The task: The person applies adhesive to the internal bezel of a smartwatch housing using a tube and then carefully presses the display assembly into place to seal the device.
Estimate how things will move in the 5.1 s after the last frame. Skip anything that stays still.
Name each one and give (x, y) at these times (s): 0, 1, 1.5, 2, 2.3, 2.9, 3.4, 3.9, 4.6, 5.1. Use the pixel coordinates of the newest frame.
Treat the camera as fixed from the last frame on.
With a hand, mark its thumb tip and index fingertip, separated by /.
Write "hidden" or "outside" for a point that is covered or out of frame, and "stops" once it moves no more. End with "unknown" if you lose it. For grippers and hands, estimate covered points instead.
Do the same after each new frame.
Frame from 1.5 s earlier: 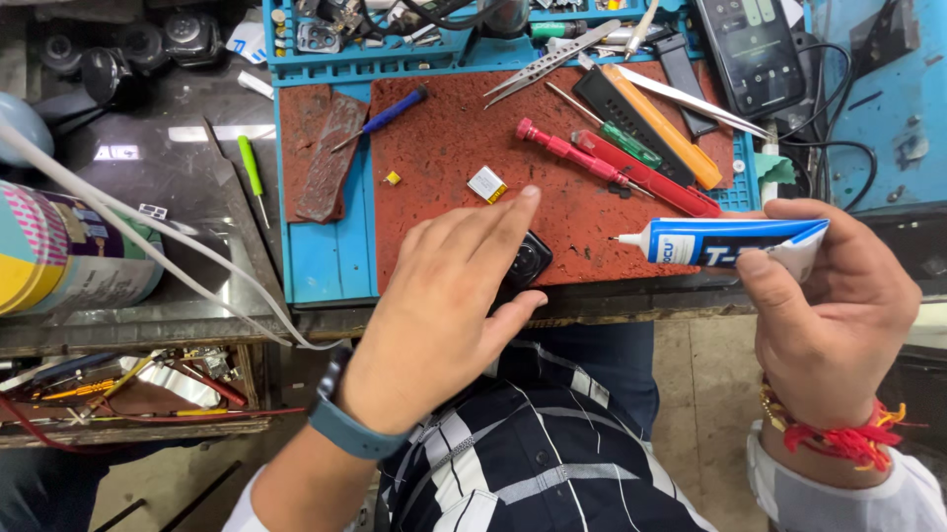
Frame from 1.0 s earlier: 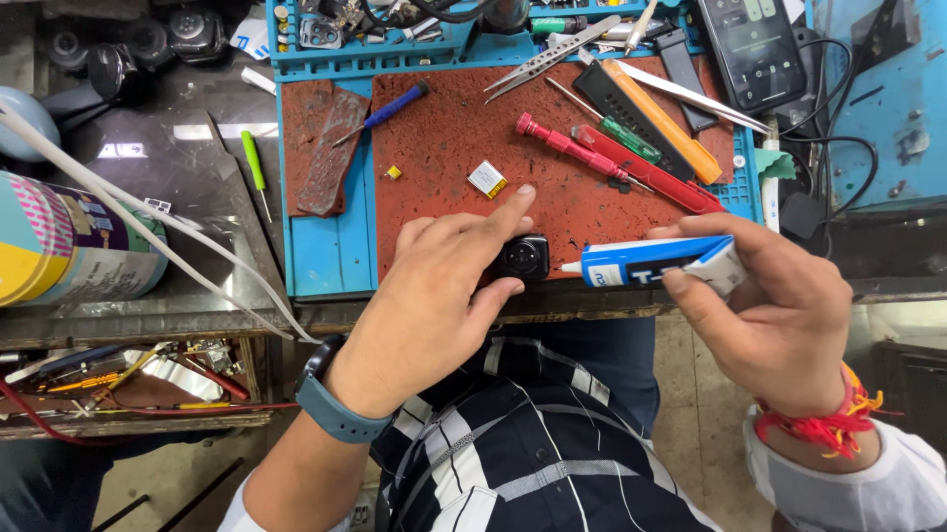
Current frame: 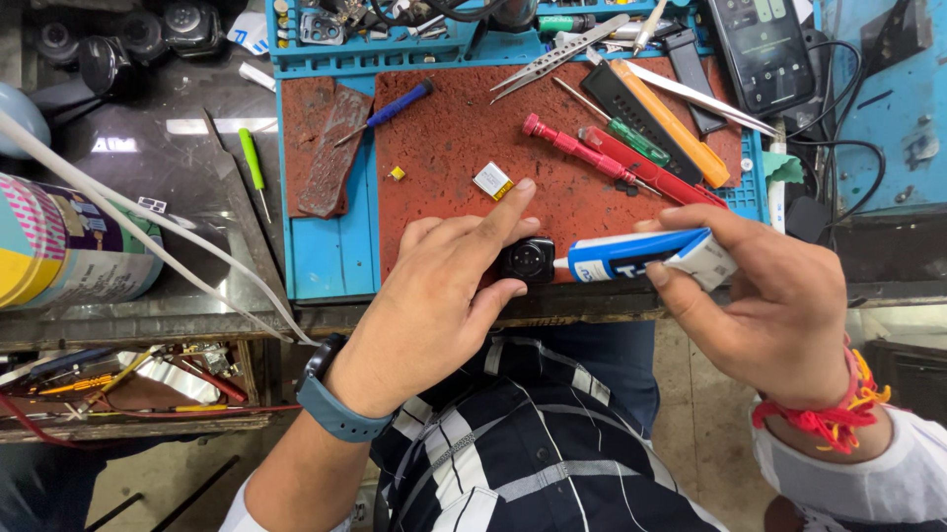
blue and white glue tube: (645, 259) (680, 158) (695, 177) stops
black smartwatch body: (527, 262) (542, 253) (605, 284) (627, 327) (625, 326) (591, 316) (610, 340) (594, 319) (595, 339) (581, 325)
left hand: (518, 294)/(525, 176) (532, 291)/(519, 189) (568, 323)/(568, 250) (584, 349)/(524, 244) (581, 349)/(530, 246) (567, 334)/(534, 241) (591, 365)/(549, 261) (589, 353)/(580, 298) (580, 360)/(579, 321) (557, 331)/(578, 309)
right hand: (655, 262)/(668, 207) (642, 218)/(686, 156) (608, 305)/(608, 259) (630, 347)/(633, 305) (625, 347)/(624, 303) (604, 349)/(634, 284) (603, 391)/(606, 303) (626, 346)/(695, 251) (628, 362)/(712, 261) (611, 375)/(673, 219)

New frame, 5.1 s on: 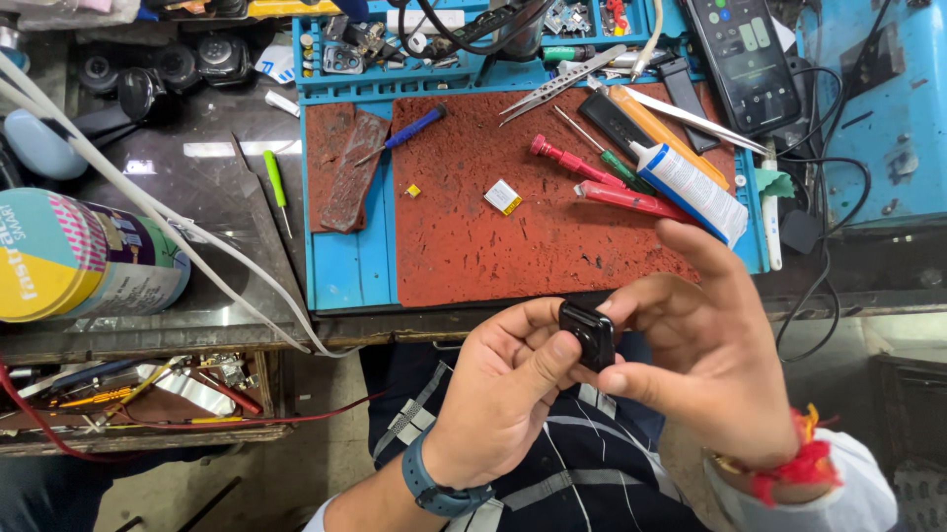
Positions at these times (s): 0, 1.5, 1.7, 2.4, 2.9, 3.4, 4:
blue and white glue tube: (692, 192) (807, 133) (793, 136) (810, 130) stops
black smartwatch body: (587, 334) (515, 264) (513, 265) (519, 262) (518, 250) (507, 253) (527, 275)
black strap half with holes: (613, 123) (613, 123) (613, 123) (605, 115) (628, 80) (672, 216) (642, 262)
left hand: (564, 340)/(584, 319) (505, 278)/(505, 254) (520, 293)/(506, 254) (524, 302)/(514, 250) (515, 265)/(506, 234) (493, 249)/(509, 233) (558, 311)/(553, 236)
right hand: (618, 383)/(673, 232) (784, 155)/(822, 126) (767, 156)/(806, 125) (602, 138)/(615, 119) (643, 75)/(654, 77) (666, 205)/(631, 194) (634, 290)/(621, 240)

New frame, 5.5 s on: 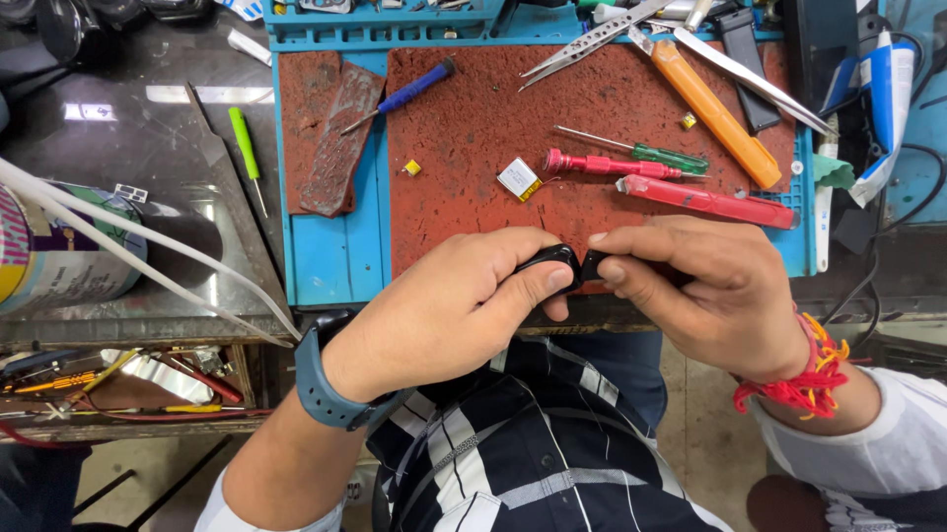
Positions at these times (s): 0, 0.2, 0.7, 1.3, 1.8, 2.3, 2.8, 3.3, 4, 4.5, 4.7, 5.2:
black smartwatch body: (550, 265) (551, 264) (557, 265) (557, 261) (560, 264) (572, 283) (574, 285) (581, 290) (579, 286) (577, 283) (578, 281) (573, 299)
black strap half with holes: (604, 266) (603, 267) (599, 270) (592, 257) (589, 259) (644, 296) (631, 296) (645, 301) (642, 270) (653, 278) (658, 279) (634, 306)
left hand: (562, 274)/(562, 287) (566, 272)/(566, 285) (572, 276)/(567, 286) (573, 272)/(567, 283) (573, 285)/(560, 280) (577, 309)/(566, 278) (580, 311)/(572, 279) (588, 314)/(575, 291) (587, 311)/(567, 295) (586, 304)/(583, 293) (585, 304)/(582, 296) (581, 323)/(569, 289)
right hand: (608, 270)/(603, 238) (611, 270)/(603, 243) (609, 274)/(600, 246) (605, 273)/(598, 257) (599, 270)/(593, 260) (604, 293)/(626, 270) (605, 303)/(678, 289) (613, 304)/(700, 305) (622, 284)/(638, 241) (621, 292)/(620, 271) (626, 293)/(626, 272) (610, 320)/(602, 278)

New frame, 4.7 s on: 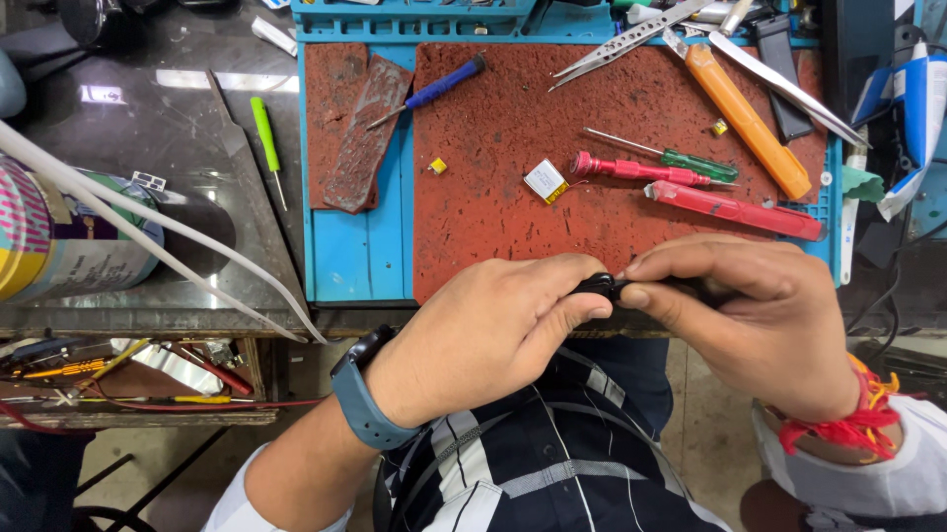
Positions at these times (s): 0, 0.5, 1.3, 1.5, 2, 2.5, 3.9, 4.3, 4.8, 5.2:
black smartwatch body: (595, 285) (587, 303) (511, 267) (527, 257) (516, 243) (523, 257) (537, 269) (540, 269) (544, 271) (547, 267)
black strap half with holes: (673, 285) (648, 311) (513, 381) (492, 367) hidden hidden hidden hidden hidden hidden
black strap half with buckle: (781, 77) (781, 77) (756, 63) outside (874, 30) (673, 249) (637, 275) (639, 281) (631, 274) (588, 259)
left hand: (602, 309)/(597, 301) (595, 328)/(583, 293) (522, 290)/(530, 271) (537, 283)/(539, 264) (531, 262)/(528, 244) (541, 280)/(535, 252) (551, 291)/(546, 282) (551, 291)/(547, 286) (560, 291)/(557, 279) (560, 289)/(554, 280)
right hand: (640, 298)/(640, 277) (623, 325)/(617, 283) (745, 28)/outside (726, 36)/outside (902, 33)/outside (664, 257)/(679, 211) (597, 273)/(589, 243) (595, 278)/(586, 246) (595, 284)/(597, 247) (604, 273)/(597, 258)

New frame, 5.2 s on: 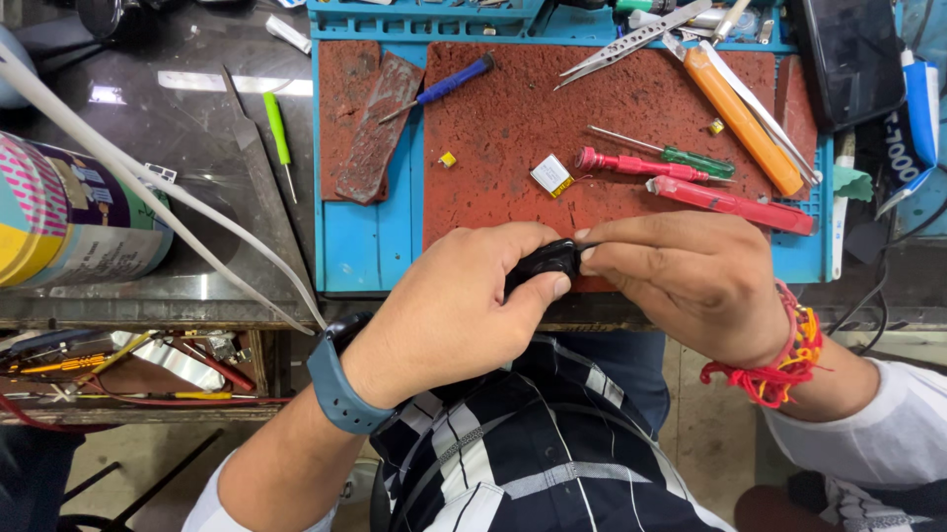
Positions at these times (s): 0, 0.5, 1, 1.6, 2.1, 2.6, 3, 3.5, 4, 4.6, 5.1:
black smartwatch body: (549, 263) (551, 267) (537, 245) (534, 274) (537, 275) (537, 274) (531, 272) (543, 275) (546, 280) (544, 271) (540, 262)
black strap half with buckle: (592, 251) (591, 256) (645, 279) (602, 276) (597, 285) (612, 297) (616, 275) (640, 269) (643, 274) (610, 270) (628, 241)
left hand: (562, 285)/(555, 276) (560, 290)/(562, 276) (570, 275)/(592, 240) (578, 283)/(583, 269) (578, 284)/(584, 264) (577, 287)/(582, 273) (577, 283)/(585, 263) (561, 308)/(560, 258) (563, 312)/(562, 266) (572, 298)/(559, 258) (569, 289)/(553, 256)
right hand: (604, 270)/(597, 254) (607, 274)/(603, 257) (609, 282)/(671, 266) (633, 270)/(621, 245) (619, 282)/(615, 257) (702, 236)/(689, 248) (620, 298)/(614, 255) (612, 277)/(606, 244) (617, 284)/(607, 254) (630, 263)/(610, 248) (636, 214)/(629, 212)

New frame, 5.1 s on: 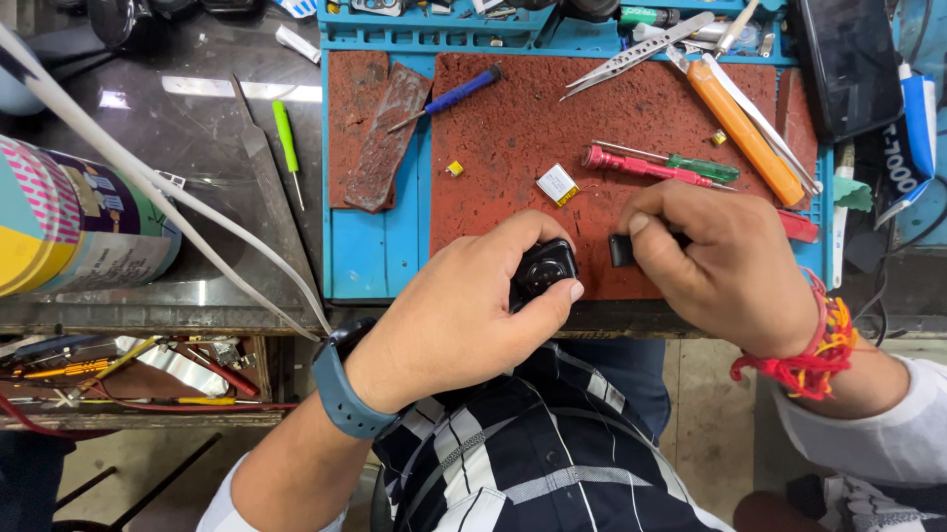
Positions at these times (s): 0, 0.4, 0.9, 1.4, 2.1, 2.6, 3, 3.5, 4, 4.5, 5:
black strap half with buckle: (630, 248) (640, 249) (646, 256) (645, 256) (620, 269) (607, 278) (602, 280) (662, 289) (623, 288) (609, 280) (623, 297)
left hand: (574, 295)/(557, 263) (574, 293)/(560, 263) (575, 294)/(559, 262) (580, 293)/(565, 258) (578, 304)/(581, 270) (579, 307)/(582, 277) (576, 305)/(577, 279) (578, 304)/(574, 282) (580, 296)/(568, 273) (578, 289)/(570, 253) (581, 291)/(569, 271)
right hand: (638, 221)/(631, 219) (637, 226)/(622, 219) (657, 220)/(646, 230) (640, 244)/(628, 230) (623, 276)/(623, 249) (635, 284)/(624, 262) (630, 288)/(620, 261) (652, 261)/(628, 253) (626, 269)/(617, 248) (621, 275)/(611, 256) (624, 278)/(609, 272)

